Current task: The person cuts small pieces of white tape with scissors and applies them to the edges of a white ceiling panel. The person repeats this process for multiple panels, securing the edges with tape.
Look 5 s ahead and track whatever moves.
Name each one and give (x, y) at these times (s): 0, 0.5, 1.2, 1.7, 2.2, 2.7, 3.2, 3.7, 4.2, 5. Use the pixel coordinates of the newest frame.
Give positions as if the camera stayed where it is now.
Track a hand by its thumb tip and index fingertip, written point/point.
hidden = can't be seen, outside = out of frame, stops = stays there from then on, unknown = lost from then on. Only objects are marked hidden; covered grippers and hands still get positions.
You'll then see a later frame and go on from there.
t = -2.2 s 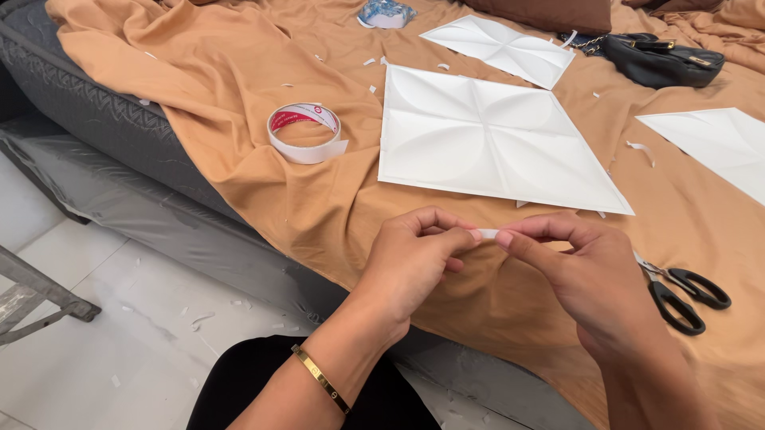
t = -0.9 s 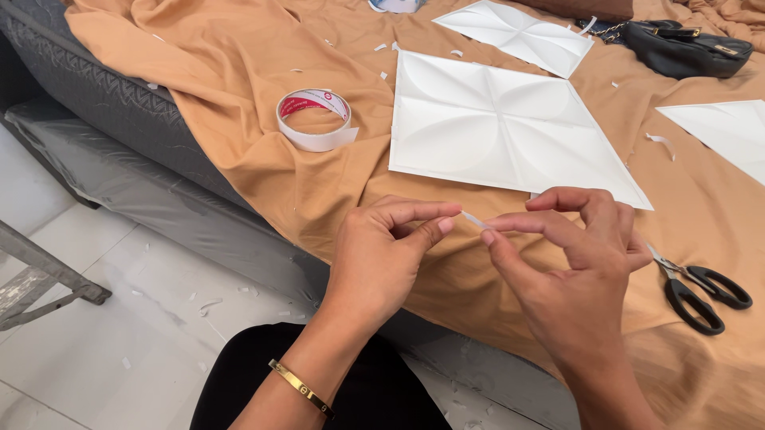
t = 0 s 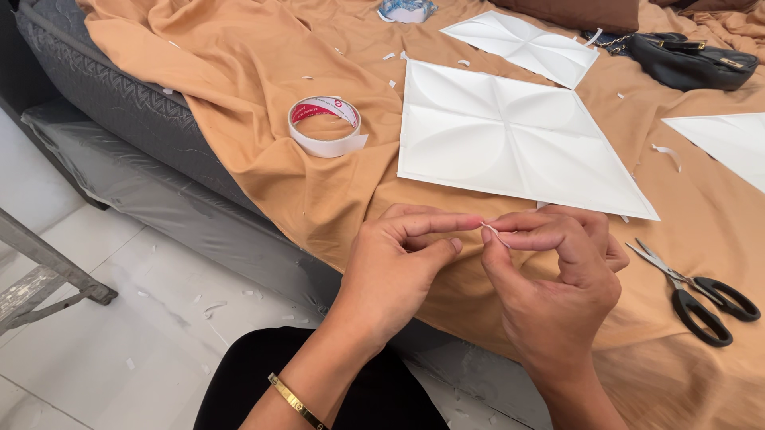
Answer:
white embossed square ceiling panel: (506, 124) (506, 124) (506, 124) (471, 152) (468, 164) stops
small white tape piece: (491, 231) (488, 244) (569, 224) (566, 171) (482, 198) (449, 221) (444, 226) (448, 235) (438, 232) (422, 230)
left hand: (460, 244)/(475, 218) (444, 250)/(446, 211) (440, 174)/(443, 185) (325, 169)/(323, 185) (422, 221)/(413, 235) (432, 238)/(421, 230) (420, 232)/(423, 238) (427, 237)/(429, 235) (423, 228)/(416, 234) (414, 244)/(403, 241)
right hand: (484, 234)/(500, 244) (482, 249)/(500, 262) (586, 257)/(578, 227) (649, 207)/(577, 179) (557, 218)/(490, 206) (518, 239)/(453, 223) (504, 245)/(453, 223) (502, 246)/(452, 237) (496, 256)/(446, 242) (435, 304)/(423, 235)

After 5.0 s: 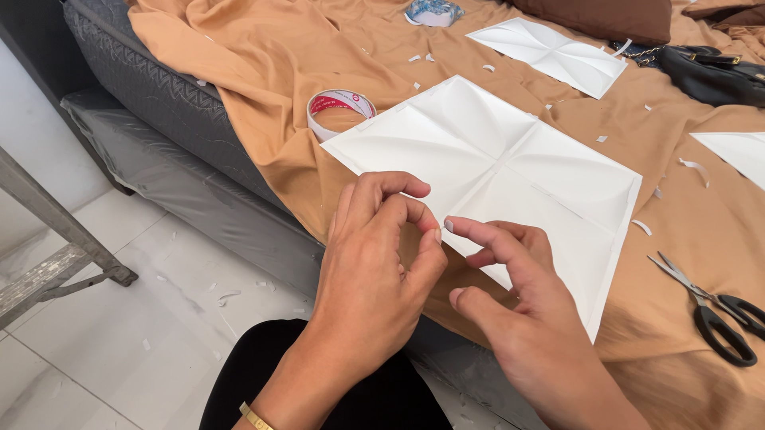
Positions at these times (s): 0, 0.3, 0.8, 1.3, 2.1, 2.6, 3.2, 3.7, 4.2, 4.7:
small white tape piece: (445, 225) (439, 224) (447, 220) (451, 243) (457, 249) (461, 255) (465, 255) (463, 257) (472, 246) (515, 217)
left hand: (437, 237)/(426, 234) (432, 237)/(422, 234) (428, 234)/(422, 228) (436, 245)/(434, 242) (436, 253)/(435, 240) (443, 259)/(443, 249) (438, 260)/(445, 251) (432, 264)/(439, 247) (426, 247)/(387, 246) (395, 248)/(391, 251)
right hand: (453, 298)/(445, 230) (450, 297)/(442, 232) (476, 247)/(489, 198) (462, 260)/(458, 240) (459, 269)/(464, 253) (463, 270)/(470, 259) (465, 270)/(472, 262) (464, 272)/(470, 267) (471, 264)/(477, 249) (519, 237)/(512, 220)

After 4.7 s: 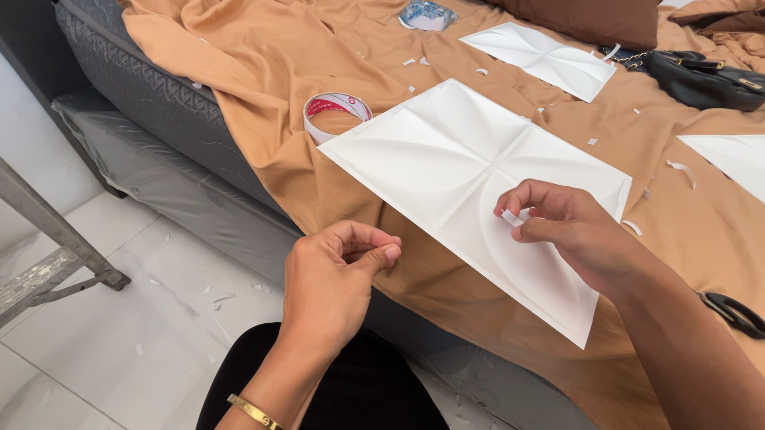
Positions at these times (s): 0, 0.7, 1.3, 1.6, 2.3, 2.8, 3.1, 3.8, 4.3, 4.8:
white embossed square ceiling panel: (490, 166) (490, 166) (490, 166) (481, 184) (511, 223) (512, 225) stops
small white tape piece: (512, 217) (476, 208) (506, 178) (476, 176) (419, 164) (437, 174) (436, 187) stops
left hand: (393, 249)/(390, 252) (399, 224)/(416, 229) (427, 221)/(403, 225) (434, 217)/(407, 169) (390, 135)/(405, 156) (402, 186)/(404, 182) (402, 189)/(399, 175) (410, 187)/(400, 171) (400, 182)/(400, 152) (446, 229)/(438, 198)
right hand: (516, 237)/(509, 220) (477, 227)/(476, 212) (514, 189)/(506, 184) (489, 185)/(478, 182) (451, 163)/(418, 163) (452, 167)/(441, 174) (453, 175)/(438, 185) (448, 177)/(436, 187) stops

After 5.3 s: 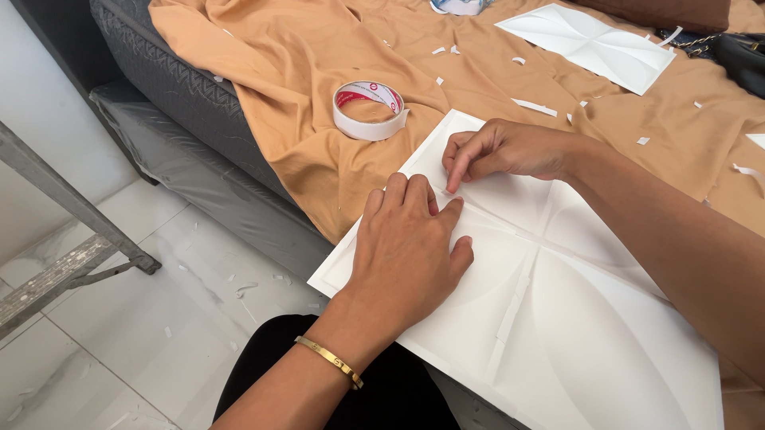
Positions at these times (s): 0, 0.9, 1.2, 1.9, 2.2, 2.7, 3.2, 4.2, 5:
small white tape piece: (452, 196) (446, 203) (443, 201) (446, 198) (447, 197) (449, 195) (450, 202) (451, 197) (447, 173)
left hand: (467, 244)/(452, 207) (481, 268)/(450, 210) (477, 266)/(447, 210) (473, 261)/(446, 208) (472, 267)/(452, 209) (402, 205)/(384, 207) (404, 211)/(398, 207) stops
right hand: (466, 183)/(454, 195) (469, 185)/(449, 198) (454, 186)/(447, 198) (435, 181)/(421, 184) (443, 175)/(436, 175) (453, 196)/(449, 165) (454, 199)/(448, 164) (450, 192)/(449, 160) (447, 169)/(456, 135)

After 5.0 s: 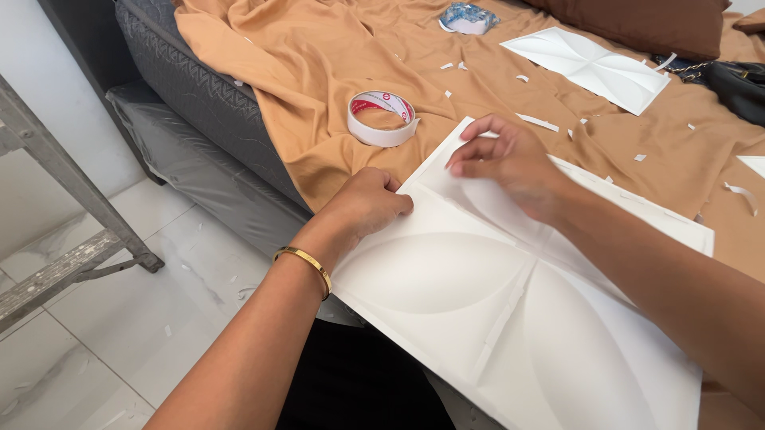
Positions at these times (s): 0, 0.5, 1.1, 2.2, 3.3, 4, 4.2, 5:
white embossed square ceiling panel: (535, 257) (545, 267) (544, 266) (524, 168) (532, 174) (539, 186) (535, 181) (488, 138)
white tape roll with red printed core: (382, 118) (382, 118) (382, 118) (382, 118) (382, 118) (382, 118) (375, 106) (341, 110)
small white tape piece: (454, 174) (465, 207) (468, 200) (741, 195) hidden (719, 280) stops
left hand: (409, 207)/(406, 206) (417, 209)/(416, 211) (426, 218)/(414, 205) (400, 159)/(381, 144) (391, 104)/(370, 103) (369, 134)/(365, 92) (386, 126)/(372, 113) (351, 87)/(356, 109)
right hand: (455, 170)/(464, 139) (467, 201)/(470, 171) (466, 193)/(459, 167) (751, 198)/(745, 205) (658, 244)/(710, 224) (447, 189)/(447, 184) (452, 233)/(467, 193) (428, 199)/(445, 172)

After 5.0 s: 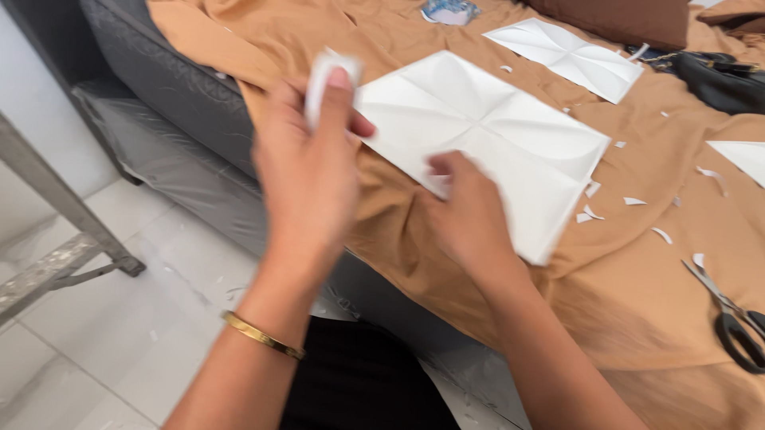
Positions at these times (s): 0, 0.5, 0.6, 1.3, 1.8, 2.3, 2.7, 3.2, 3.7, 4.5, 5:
white embossed square ceiling panel: (476, 124) (474, 115) (474, 115) (474, 115) (474, 115) (474, 115) (474, 115) (472, 116) (442, 98) stops
white tape roll with red printed core: (331, 96) (455, 183) (469, 186) (466, 226) (478, 242) (486, 248) (520, 279) (464, 239) (523, 265) (509, 253) (502, 243)
black-handled scissors: (734, 318) (734, 318) (734, 318) (734, 318) (734, 318) (734, 318) (734, 318) (734, 318) (734, 318) (736, 281) (632, 255)
left hand: (340, 73)/(345, 96) (465, 199)/(455, 176) (480, 190)/(470, 181) (478, 215)/(448, 171) (493, 214)/(466, 189) (499, 222)/(479, 202) (534, 244)/(514, 225) (474, 197)/(453, 172) (542, 231)/(524, 209) (527, 211)/(507, 192) (521, 202)/(499, 177)
right hand: (417, 188)/(433, 160) (518, 158)/(500, 150) (516, 162)/(501, 152) (485, 192)/(482, 190) (495, 191)/(494, 194) (504, 196)/(502, 193) (618, 240)/(623, 219) (524, 199)/(570, 181) (722, 294)/outside (750, 287)/(690, 269) (629, 256)/(589, 243)

